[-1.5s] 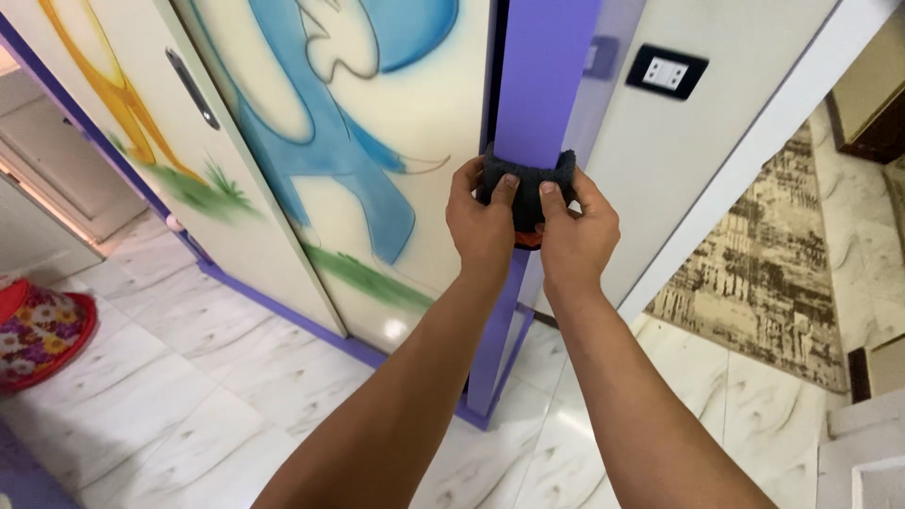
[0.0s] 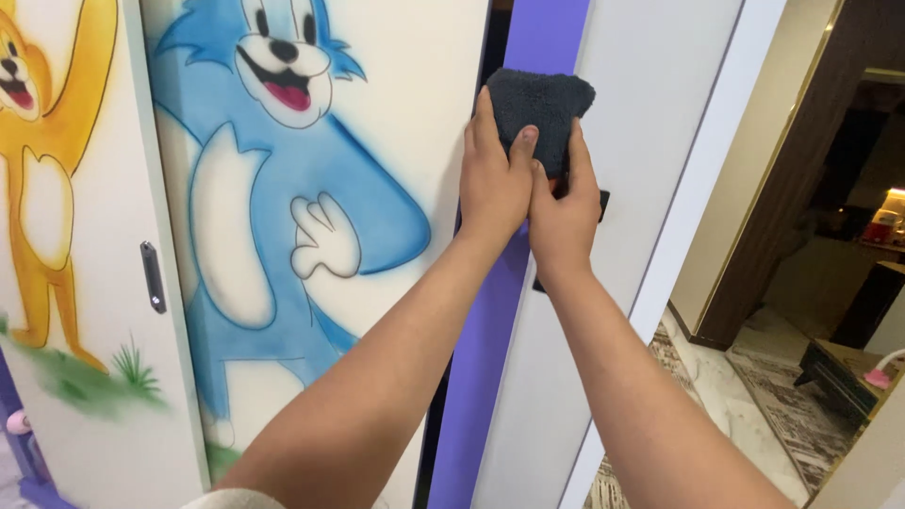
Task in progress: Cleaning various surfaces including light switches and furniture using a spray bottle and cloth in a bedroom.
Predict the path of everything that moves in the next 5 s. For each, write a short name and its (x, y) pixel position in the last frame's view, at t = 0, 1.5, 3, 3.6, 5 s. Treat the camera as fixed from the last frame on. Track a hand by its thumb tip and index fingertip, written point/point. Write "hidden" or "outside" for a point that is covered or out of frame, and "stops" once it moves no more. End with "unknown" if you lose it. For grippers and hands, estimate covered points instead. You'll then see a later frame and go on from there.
dark gray and orange cleaning cloth: (539, 120) (523, 290) (508, 359) (518, 362) (557, 299)
left hand: (531, 127)/(480, 86) (505, 266)/(478, 251) (509, 378)/(467, 341) (532, 376)/(489, 359) (568, 296)/(564, 254)
right hand: (532, 165)/(577, 119) (539, 285)/(558, 274) (550, 343)/(536, 322) (531, 343)/(538, 314) (579, 281)/(588, 274)

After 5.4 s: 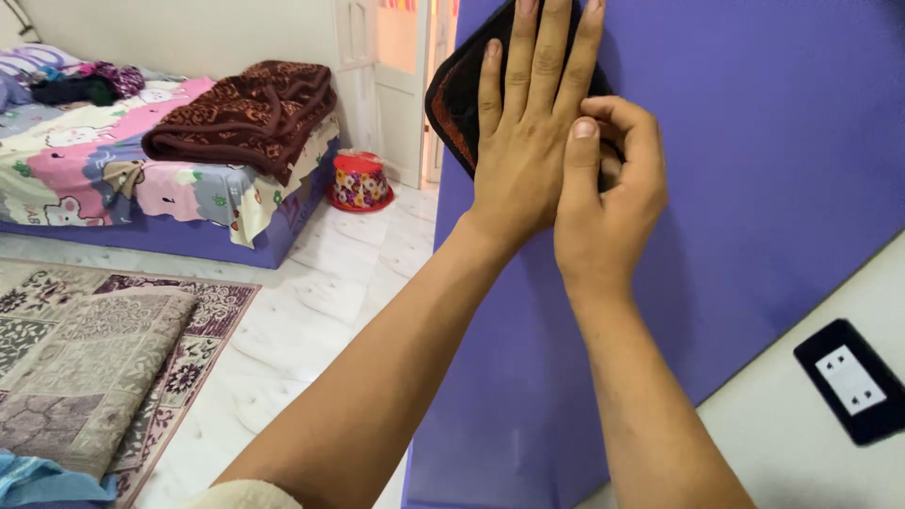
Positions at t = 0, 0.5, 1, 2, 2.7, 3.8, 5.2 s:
dark gray and orange cleaning cloth: (520, 88) outside (779, 63) (693, 95) (540, 231) (638, 289) (549, 283)
left hand: (591, 113)/(583, 8) outside (830, 66)/outside (761, 88)/outside (600, 241)/(583, 180) (675, 315)/(723, 286) (607, 308)/(639, 248)
right hand: (584, 123)/(588, 108) outside (796, 124)/(868, 59) (695, 141)/(758, 80) (520, 273)/(578, 224) (651, 328)/(690, 315) (606, 329)/(627, 308)

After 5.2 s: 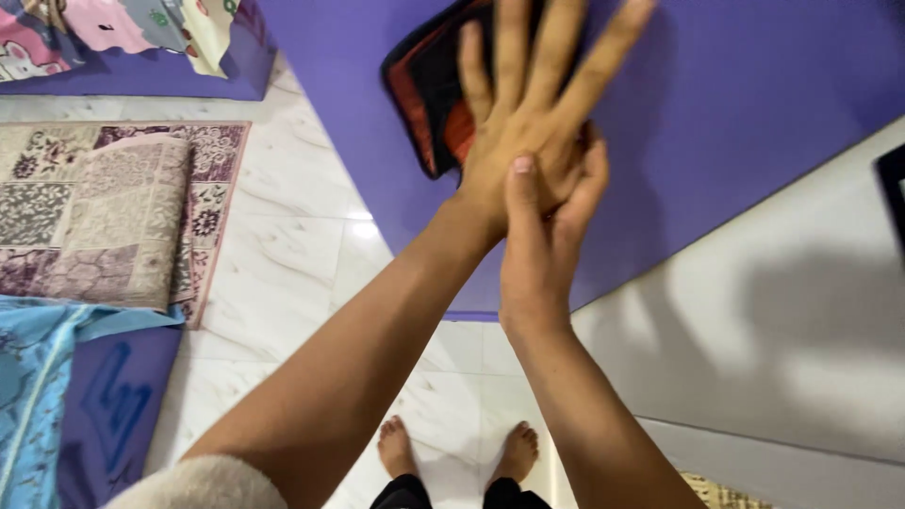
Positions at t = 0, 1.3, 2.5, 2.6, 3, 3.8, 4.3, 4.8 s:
dark gray and orange cleaning cloth: (460, 88) (621, 205) (526, 160) (481, 172) (516, 185) (452, 206) (507, 194) (573, 226)
left hand: (562, 121)/outside (619, 215)/(587, 176) (475, 182)/(458, 184) (436, 188)/(423, 194) (506, 180)/(487, 170) (399, 196)/(390, 201) (476, 187)/(465, 194) (551, 232)/(532, 226)
right hand: (527, 161)/(586, 120) (659, 220)/(663, 166) (550, 181)/(566, 146) (509, 192)/(517, 163) (533, 208)/(524, 198) (488, 215)/(485, 207) (539, 181)/(543, 193) (605, 215)/(615, 216)

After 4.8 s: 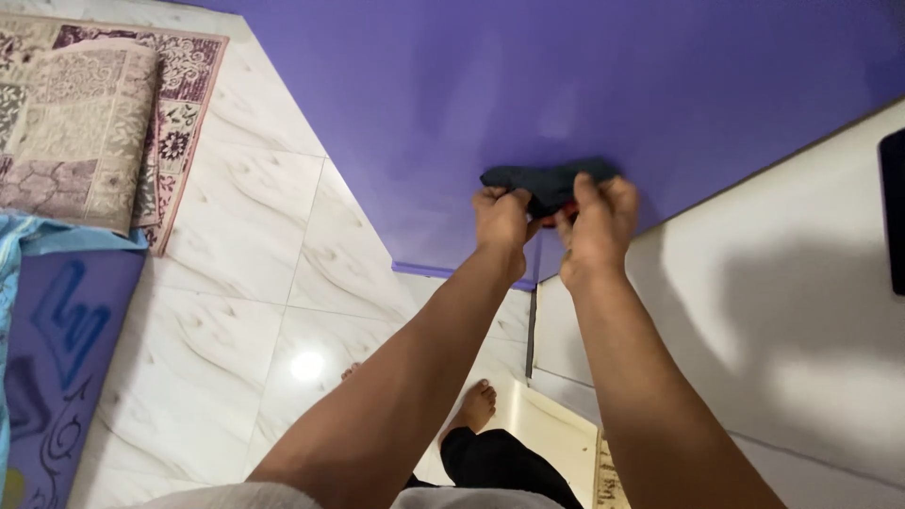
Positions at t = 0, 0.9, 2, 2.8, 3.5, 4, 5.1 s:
dark gray and orange cleaning cloth: (549, 187) (374, 163) (533, 130) (424, 195) (592, 174) (527, 219) (494, 175)
left hand: (526, 191)/(507, 183) (348, 166)/(335, 148) (486, 162)/(475, 125) (417, 202)/(409, 190) (560, 195)/(542, 174) (526, 235)/(506, 210) (475, 189)/(469, 169)
right hand: (583, 177)/(595, 179) (398, 176)/(407, 167) (580, 140)/(585, 122) (441, 203)/(448, 194) (618, 189)/(629, 166) (540, 233)/(549, 221) (508, 188)/(521, 175)

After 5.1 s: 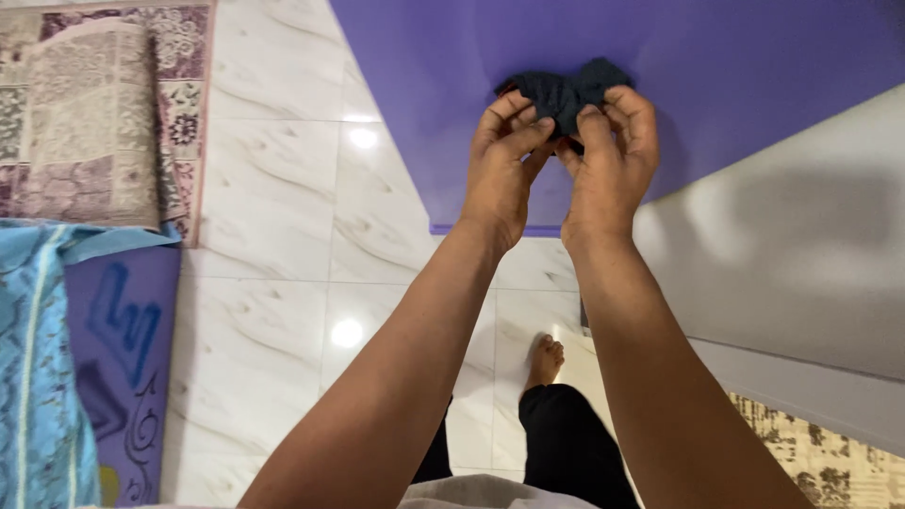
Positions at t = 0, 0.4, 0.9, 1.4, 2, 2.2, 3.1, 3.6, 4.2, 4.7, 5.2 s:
dark gray and orange cleaning cloth: (566, 98) (618, 169) (477, 177) (568, 152) (536, 198) (495, 193) (798, 45) hidden hidden outside (855, 117)
left hand: (542, 120)/(529, 95) (613, 182)/(597, 163) (464, 188)/(455, 167) (554, 161)/(543, 146) (528, 203)/(526, 190) (487, 197)/(485, 185) (753, 62)/(752, 30) unknown
right hand: (588, 113)/(603, 92) (616, 181)/(643, 166) (490, 193)/(495, 169) (589, 166)/(600, 141) (548, 206)/(550, 190) (511, 201)/(512, 183) (862, 42)/(874, 11) unknown

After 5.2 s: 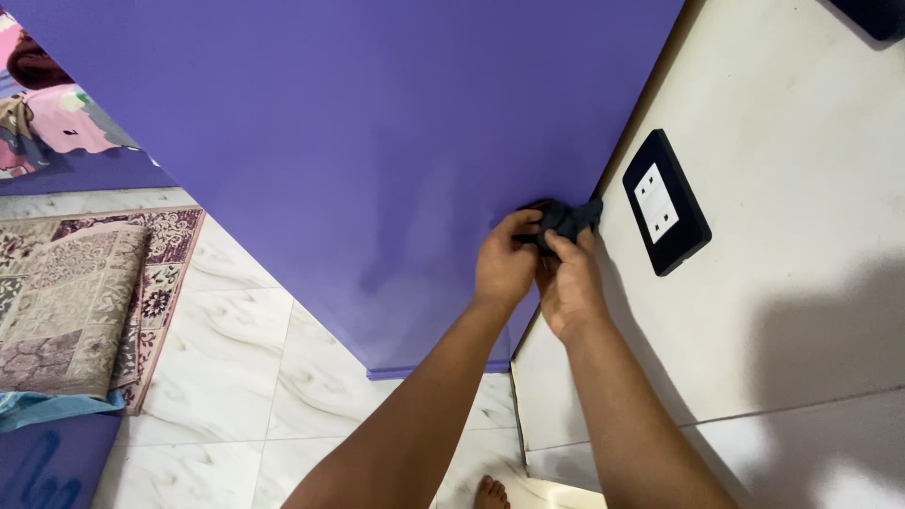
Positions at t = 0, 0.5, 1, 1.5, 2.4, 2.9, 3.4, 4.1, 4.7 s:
dark gray and orange cleaning cloth: (561, 223) (569, 214) (554, 249) (525, 286) (531, 298) (553, 183) outside hidden outside
left hand: (529, 252)/(541, 214) (540, 246)/(540, 201) (533, 279)/(546, 232) (526, 316)/(510, 275) (516, 324)/(518, 297) (524, 249)/(518, 182) (580, 1)/outside unknown
right hand: (551, 233)/(564, 210) (552, 228)/(598, 193) (544, 260)/(577, 228) (517, 289)/(541, 274) (532, 306)/(556, 290) (550, 201)/(594, 164) outside unknown

